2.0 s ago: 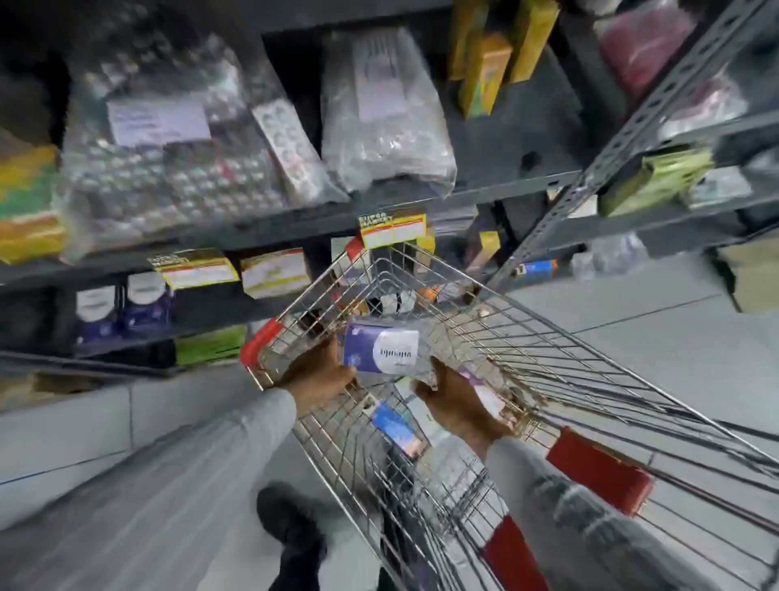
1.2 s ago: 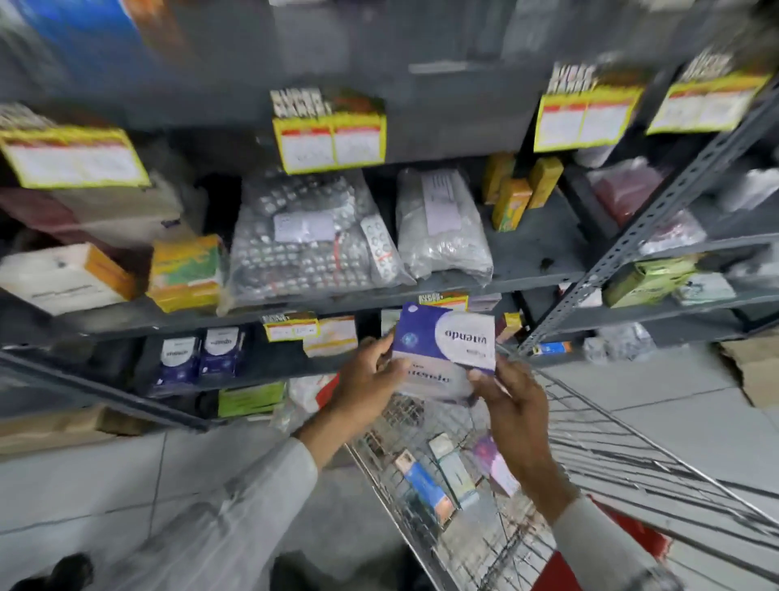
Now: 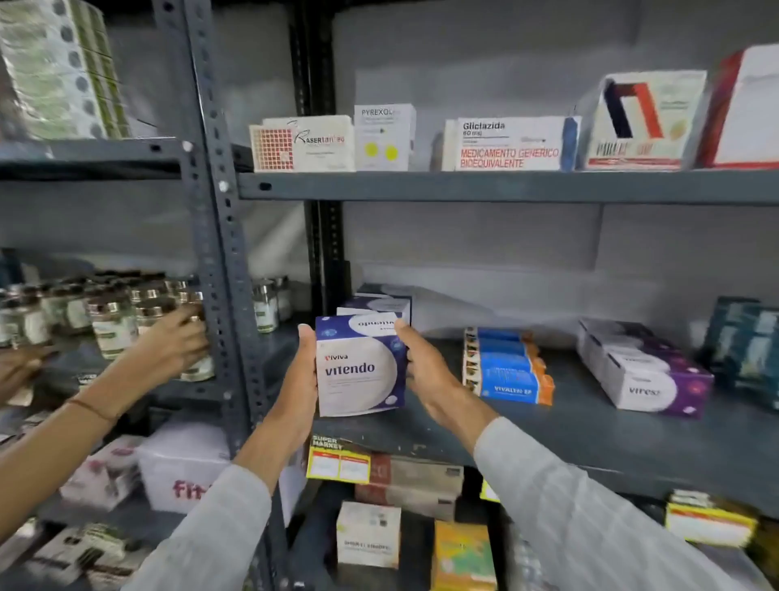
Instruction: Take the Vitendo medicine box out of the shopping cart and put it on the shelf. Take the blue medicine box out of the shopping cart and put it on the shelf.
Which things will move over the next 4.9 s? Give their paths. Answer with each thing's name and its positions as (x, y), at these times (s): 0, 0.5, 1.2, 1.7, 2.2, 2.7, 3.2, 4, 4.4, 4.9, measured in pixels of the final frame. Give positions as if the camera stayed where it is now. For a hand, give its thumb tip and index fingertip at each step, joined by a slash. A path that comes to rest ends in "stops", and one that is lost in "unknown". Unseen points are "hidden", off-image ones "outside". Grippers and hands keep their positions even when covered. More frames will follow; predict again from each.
blue and white Vitendo box: (360, 364) (339, 365) stops
blue and orange Vivalyn box: outside outside outside outside outside (732, 582) (515, 399) (500, 408) stops
left hand: (307, 325)/(356, 334) (332, 373)/(325, 360) outside outside outside (600, 519)/(575, 451) (469, 429)/(450, 408) (472, 428)/(452, 409) (474, 428)/(449, 406) outside
right hand: (396, 324)/(377, 340) (460, 387)/(457, 369) outside outside outside outside/(759, 563) (549, 424)/(535, 390) (519, 418)/(517, 394) (528, 421)/(524, 394) outside

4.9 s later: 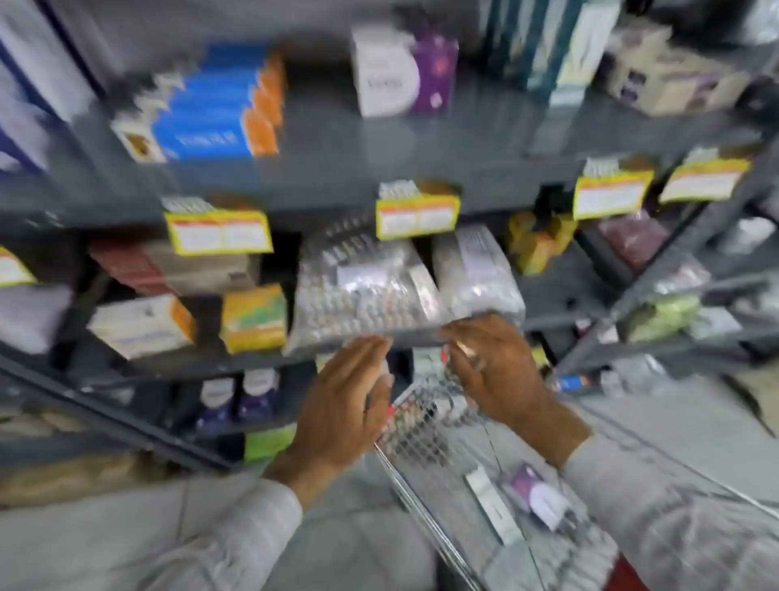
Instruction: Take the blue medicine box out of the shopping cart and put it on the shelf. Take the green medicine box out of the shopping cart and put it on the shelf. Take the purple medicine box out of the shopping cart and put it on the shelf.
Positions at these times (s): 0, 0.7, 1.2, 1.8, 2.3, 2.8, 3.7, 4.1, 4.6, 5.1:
green and white medicine box: (493, 504) (493, 504) (492, 493) (523, 325) outside (627, 14) hidden hidden hidden (620, 10)
purple and white Virest box: (540, 497) (540, 497) (540, 497) (540, 497) hidden hidden (531, 486) (526, 488) (503, 425) (466, 150)
left hand: (385, 376)/(386, 341) (456, 485)/(448, 453) (457, 486)/(449, 450) (440, 276)/(443, 234) (413, 140)/(389, 123) (416, 125)/(392, 115) (465, 491)/(455, 454) (463, 492)/(454, 451) (454, 435)/(442, 390) (301, 191)/(291, 132)
right hand: (454, 347)/(442, 332) (509, 544)/(506, 521) (499, 519)/(507, 499) (527, 375)/(550, 328) (580, 38)/(629, 14) (577, 87)/(636, 34) (534, 508)/(543, 475) (530, 514)/(540, 479) (513, 464)/(524, 406) (484, 171)/(511, 85)

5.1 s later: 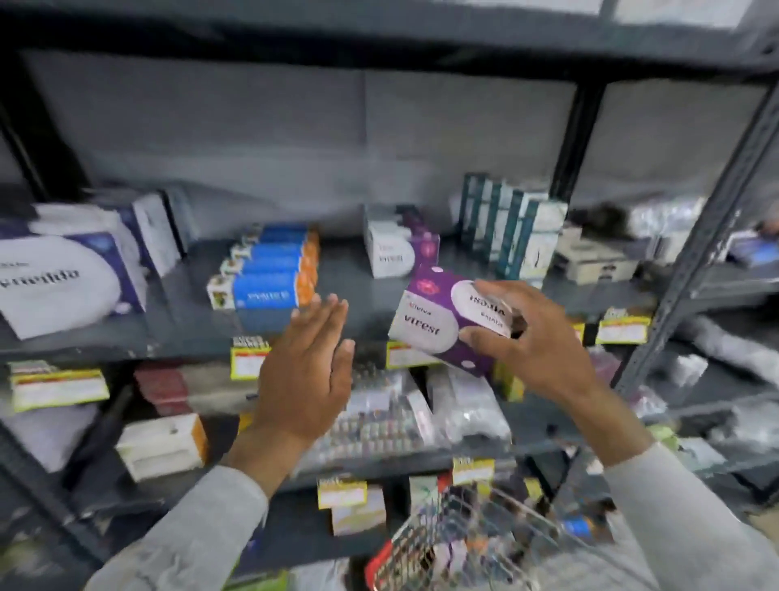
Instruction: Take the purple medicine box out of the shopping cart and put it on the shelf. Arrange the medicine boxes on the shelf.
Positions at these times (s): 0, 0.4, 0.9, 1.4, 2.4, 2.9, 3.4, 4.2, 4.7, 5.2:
blue and orange Vivalyn box: (260, 290) (260, 290) (260, 290) (260, 290) (260, 290) (260, 290) (260, 290) (263, 292) (269, 295) (282, 296)
purple and white Virest box: (450, 320) (409, 274) (414, 276) stops
left hand: (345, 343)/(340, 305) (360, 341)/(351, 328) (360, 320)/(353, 295) (368, 322)/(353, 296) (368, 320)/(352, 295) (367, 320)/(353, 292) (367, 320)/(353, 293) (173, 328)/(173, 318) (171, 328)/(170, 315) outside
right hand: (462, 336)/(475, 287) (418, 279)/(415, 246) (514, 274)/(535, 242) (519, 268)/(550, 257) (428, 278)/(423, 260) (436, 281)/(444, 250) (440, 280)/(448, 248) (296, 293)/(294, 275) (302, 296)/(298, 278) (184, 295)/(174, 256)

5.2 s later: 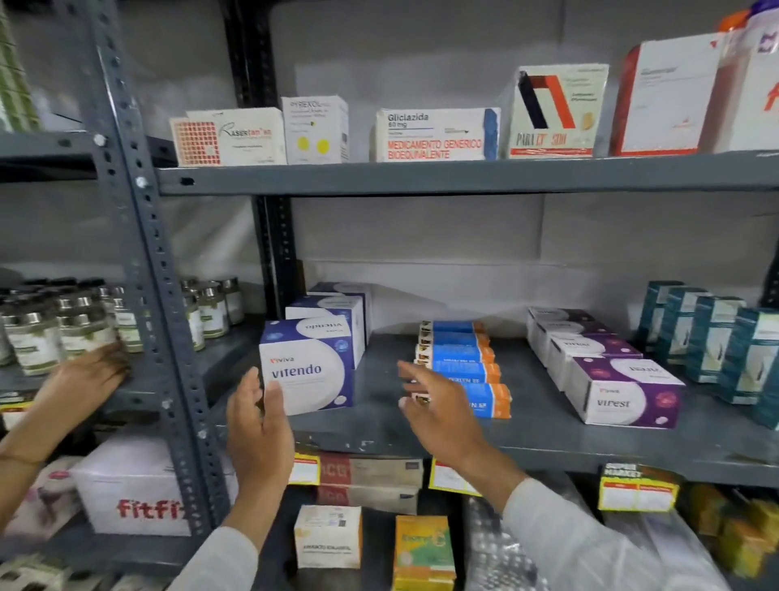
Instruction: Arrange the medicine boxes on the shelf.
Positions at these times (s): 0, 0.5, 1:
left hand: (270, 385)/(266, 370) (240, 341)/(282, 346) (243, 344)/(280, 348)
right hand: (408, 399)/(400, 361) (331, 423)/(335, 370) (331, 417)/(340, 369)

